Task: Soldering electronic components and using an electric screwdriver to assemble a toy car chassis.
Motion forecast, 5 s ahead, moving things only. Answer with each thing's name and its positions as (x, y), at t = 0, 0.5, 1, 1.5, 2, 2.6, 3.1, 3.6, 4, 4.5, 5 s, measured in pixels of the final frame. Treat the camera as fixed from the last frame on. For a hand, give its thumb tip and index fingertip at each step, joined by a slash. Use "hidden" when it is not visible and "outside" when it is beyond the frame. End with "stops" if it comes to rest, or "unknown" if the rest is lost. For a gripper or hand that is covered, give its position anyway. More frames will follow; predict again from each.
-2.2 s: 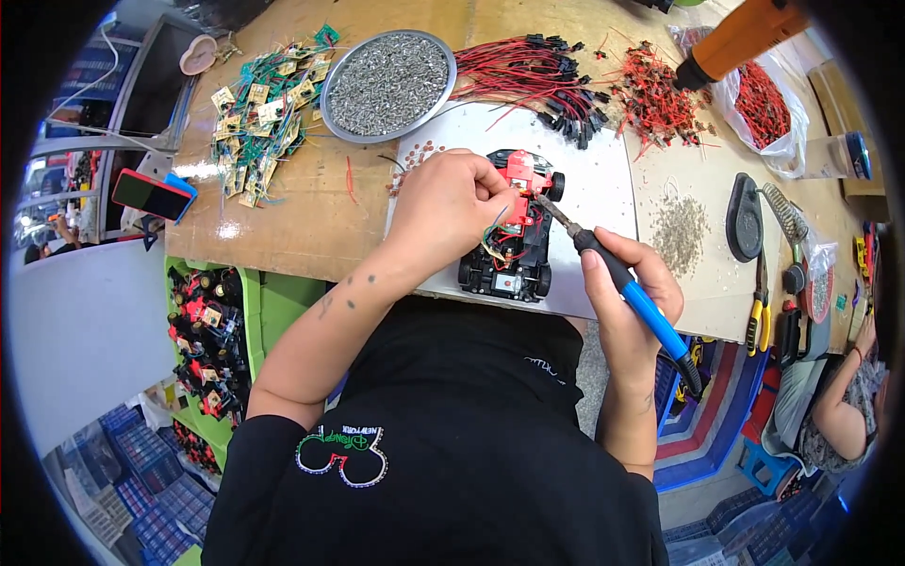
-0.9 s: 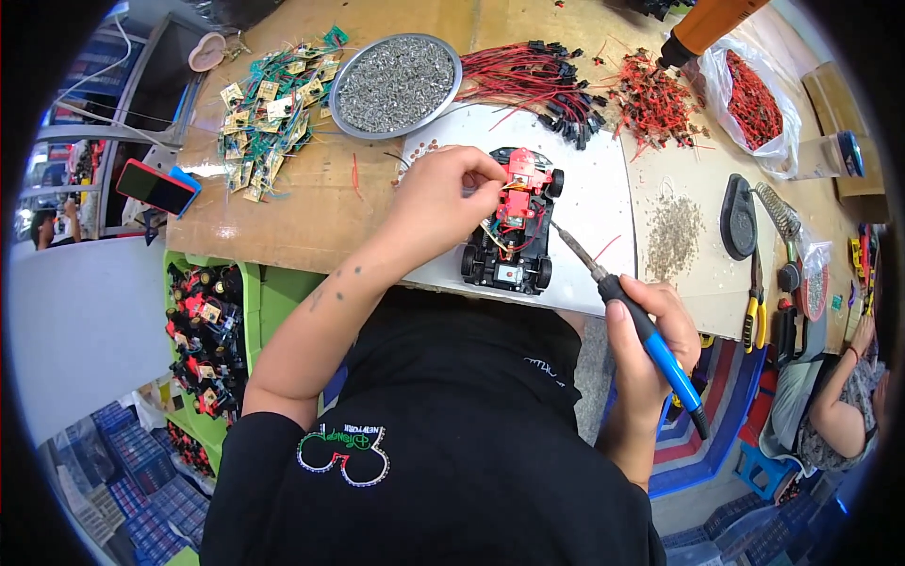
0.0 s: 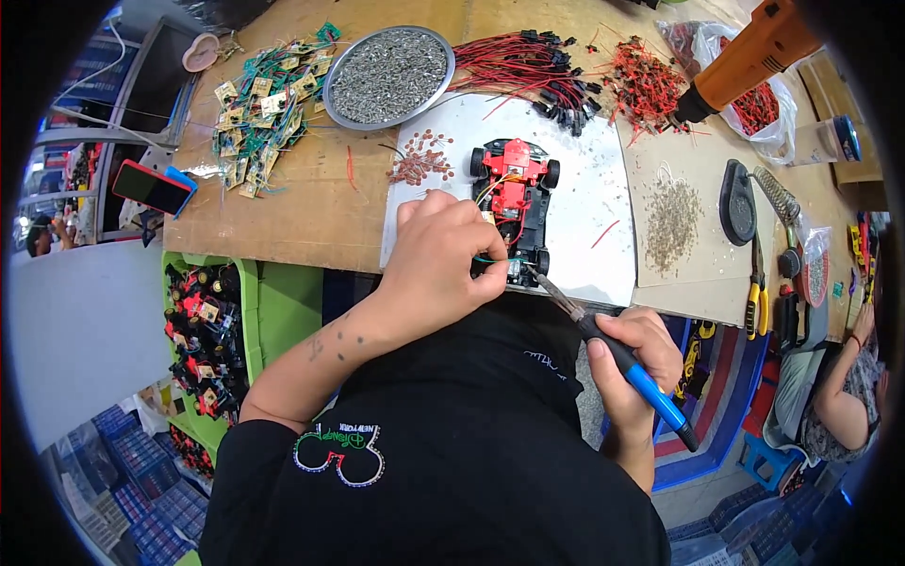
blue soldering iron: (614, 352) (609, 348) (612, 346) (621, 342) (624, 343) (627, 350) (610, 357) (608, 356) (620, 346) (579, 274) (576, 248)
red and black toy car chassis: (512, 211) (512, 211) (512, 211) (512, 211) (512, 211) (512, 211) (512, 211) (512, 211) (512, 211) (515, 213) (512, 187)
small beige circuit board with wires: (486, 221) (486, 221) (486, 221) (486, 221) (486, 221) (486, 221) (486, 221) (486, 221) (486, 221) (478, 233) (479, 202)
left hand: (494, 266)/(488, 262) (495, 264)/(489, 262) (498, 266)/(489, 263) (497, 265)/(489, 264) (494, 265)/(489, 266) (499, 280)/(490, 275) (493, 286)/(484, 283) (494, 284)/(484, 284) (491, 283)/(484, 280) (487, 281)/(484, 273) (426, 200)/(424, 194)
right hand: (592, 343)/(602, 321) (582, 334)/(591, 312) (587, 335)/(597, 312) (597, 332)/(609, 311) (602, 333)/(613, 311) (603, 338)/(614, 316) (583, 346)/(593, 325) (582, 346)/(593, 327) (596, 336)/(609, 314) (539, 286)/(563, 245) (536, 256)/(555, 212)

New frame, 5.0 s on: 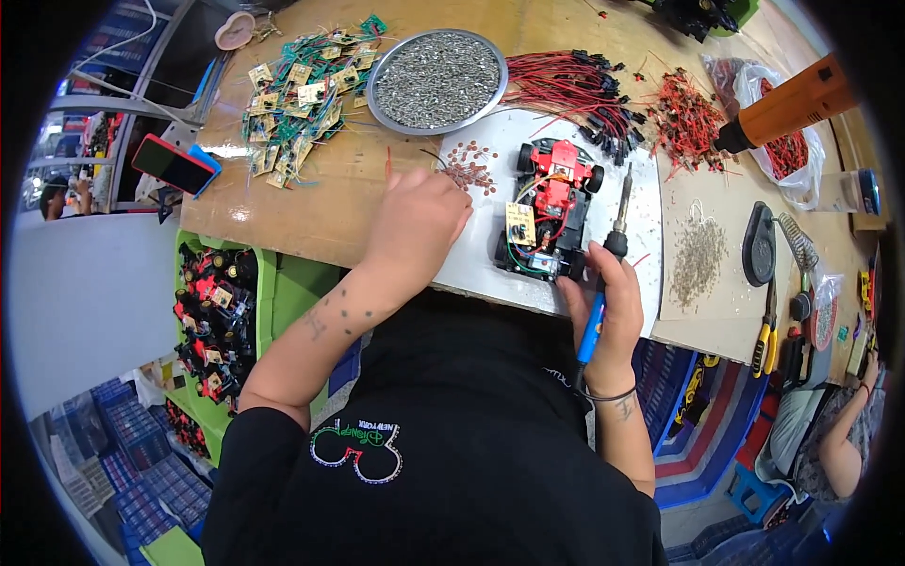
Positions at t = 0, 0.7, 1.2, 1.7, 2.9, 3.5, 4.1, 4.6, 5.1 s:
blue soldering iron: (607, 277) (619, 270) (619, 275) (620, 342) (619, 364) (623, 358) (632, 352) stops
left hand: (462, 213)/(461, 206) (547, 269)/(542, 256) (542, 277)/(547, 267) (525, 267)/(527, 263) (529, 264)/(533, 258) (527, 265)/(528, 264) (529, 276)/(538, 263) (527, 267)/(534, 257) (521, 269)/(528, 265)
right hand: (566, 281)/(592, 242) (560, 275)/(589, 245) (569, 274)/(588, 251) (583, 348)/(620, 302) (596, 355)/(614, 334) (600, 348)/(617, 327) (610, 343)/(629, 322) stops

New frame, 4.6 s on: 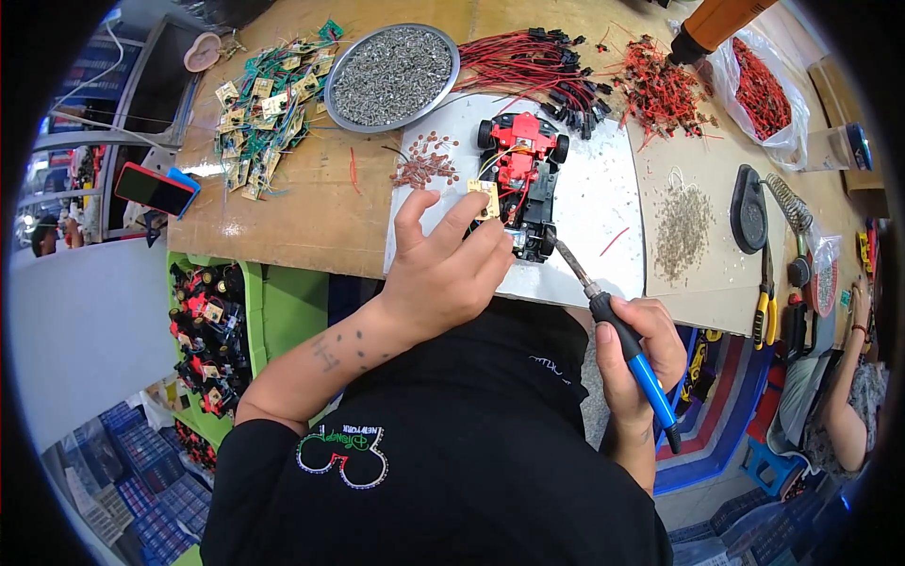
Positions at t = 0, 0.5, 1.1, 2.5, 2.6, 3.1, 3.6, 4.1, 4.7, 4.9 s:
blue soldering iron: (621, 334) (613, 325) (587, 322) (588, 318) (586, 317) (571, 317) (541, 314) (556, 304) (626, 311) (754, 310)
left hand: (498, 253)/(504, 242) (494, 256)/(498, 250) (397, 202)/(401, 189) (481, 250)/(477, 250) (480, 251)/(477, 250) (479, 250)/(480, 244) (489, 265)/(499, 253) (492, 266)/(503, 253) (492, 262)/(501, 249) (388, 203)/(388, 190)
right hand: (598, 326)/(615, 302) (595, 321)/(612, 298) (594, 316)/(610, 289) (580, 311)/(590, 290) (578, 311)/(589, 290) (568, 312)/(576, 289) (558, 316)/(555, 287) (567, 314)/(566, 286) (621, 312)/(631, 284) (740, 297)/(750, 279)

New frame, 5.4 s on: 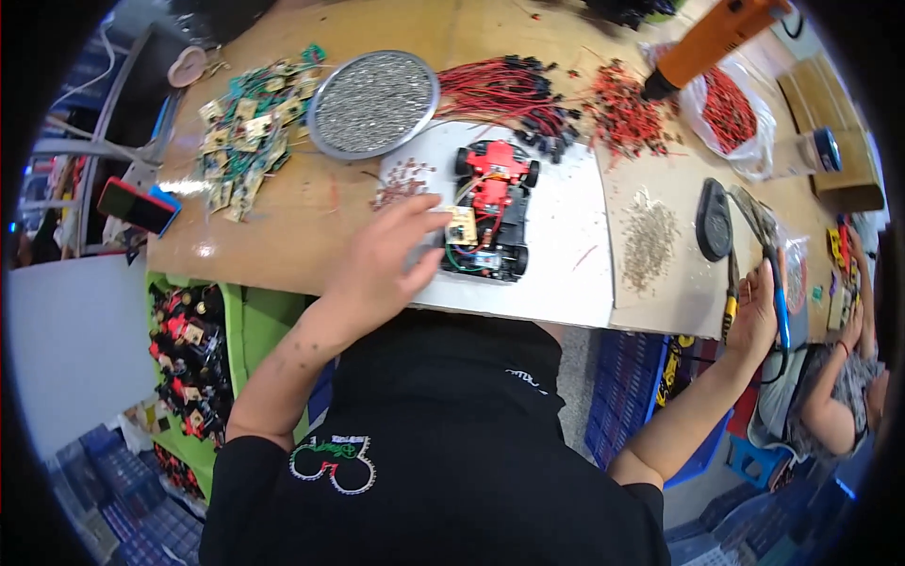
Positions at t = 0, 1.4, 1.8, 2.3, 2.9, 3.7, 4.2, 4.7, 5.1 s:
red and black toy car chassis: (489, 211) (481, 227) (483, 226) (482, 224) (484, 227) (483, 237) (484, 230) (491, 223) (477, 227)
small beige circuit board with wires: (460, 225) (488, 232) (489, 234) (484, 227) (489, 234) (502, 233) (501, 227) stops
left hand: (429, 251)/(440, 215) (463, 257)/(479, 227) (456, 257)/(479, 232) (454, 250)/(476, 222) (456, 257)/(476, 232) (378, 128)/(381, 127) (396, 123)/(395, 124) (513, 243)/(514, 237) (488, 257)/(492, 240)
right hand: (764, 264)/(767, 251) (525, 275)/(513, 255) (527, 274)/(514, 254) (526, 274)/(512, 251) (524, 272)/(514, 254) (514, 257)/(521, 212) (512, 254)/(518, 203) (512, 251)/(523, 213) (533, 230)/(550, 179)

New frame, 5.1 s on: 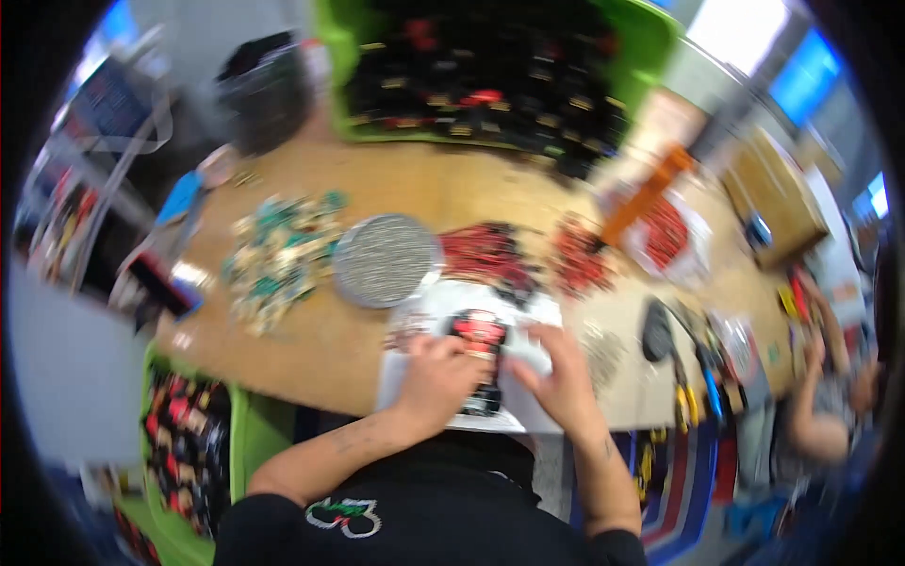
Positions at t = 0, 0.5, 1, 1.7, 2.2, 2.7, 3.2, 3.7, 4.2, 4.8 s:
red and black toy car chassis: (477, 361) (488, 361) (487, 358) (483, 361) (483, 361) (480, 360) (482, 362) (461, 350) (138, 429) (156, 448)
small beige circuit board with wires: (489, 360) (484, 361) (485, 363) (486, 365) (488, 364) (485, 365) (489, 365) (467, 358) (146, 422) (157, 452)
orange electric screwdriver: (643, 198) (602, 223) (636, 309) (599, 354) (591, 341) (580, 330) (576, 311) (645, 311) (620, 277) (604, 276)
left hand: (483, 383)/(486, 371) (485, 366)/(484, 360) (496, 371)/(489, 360) (484, 373)/(490, 363) (482, 375)/(488, 367) (483, 371)/(474, 363) (486, 387)/(473, 347) (462, 379)/(446, 344) (157, 421)/(143, 426) (208, 435)/(168, 414)
right hand: (517, 363)/(530, 326) (557, 238)/(574, 225) (585, 312)/(562, 283) (561, 361)/(550, 316) (565, 354)/(535, 318) (571, 336)/(533, 292) (544, 310)/(528, 278) (666, 282)/(617, 256) (632, 248)/(607, 243) (627, 233)/(606, 245)

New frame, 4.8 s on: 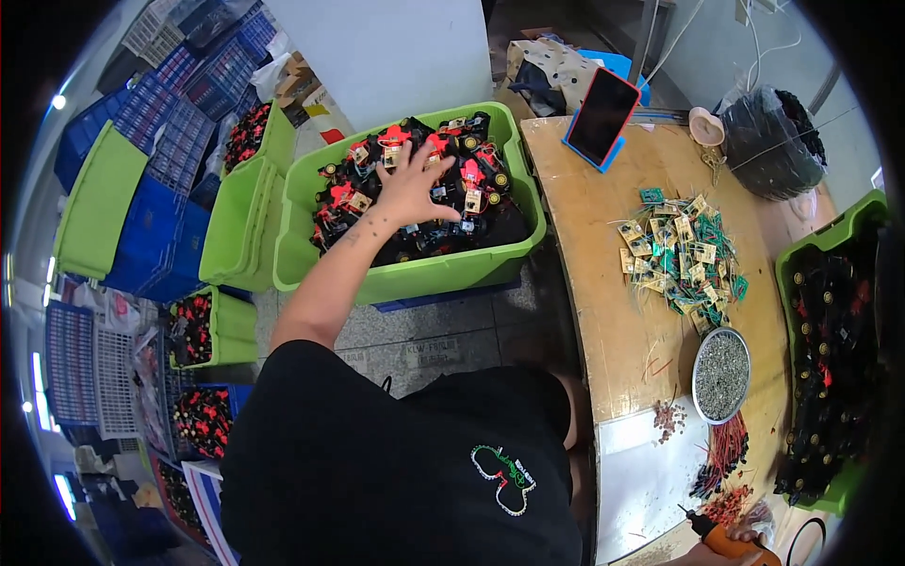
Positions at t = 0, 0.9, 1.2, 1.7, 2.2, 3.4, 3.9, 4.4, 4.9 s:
orange electric screwdriver: (735, 546) (714, 550) (713, 544) (736, 560) outside (778, 560) stops
black toy car chassis: hidden hidden hidden hidden hidden (817, 283) (814, 290) (784, 347) (796, 374)
black toy car chassis with red part: hidden hidden hidden hidden hidden (813, 390) (808, 367) (770, 406) (770, 406)
left hand: (450, 212)/(445, 156) (343, 202)/(338, 163) (398, 204)/(376, 175) (370, 215)/(341, 197) (475, 184)/(456, 149) (790, 302)/(834, 305) (796, 308)/(825, 314) (778, 362)/(795, 367) (795, 390)/(802, 393)
right hand: (764, 550)/(755, 539) (765, 552)/(749, 542) (763, 556)/(745, 549) (763, 557)/(748, 541) outside/(754, 552) (773, 451)/(814, 429) (787, 407)/(818, 377) (757, 440)/(780, 422) (764, 534)/(773, 528)

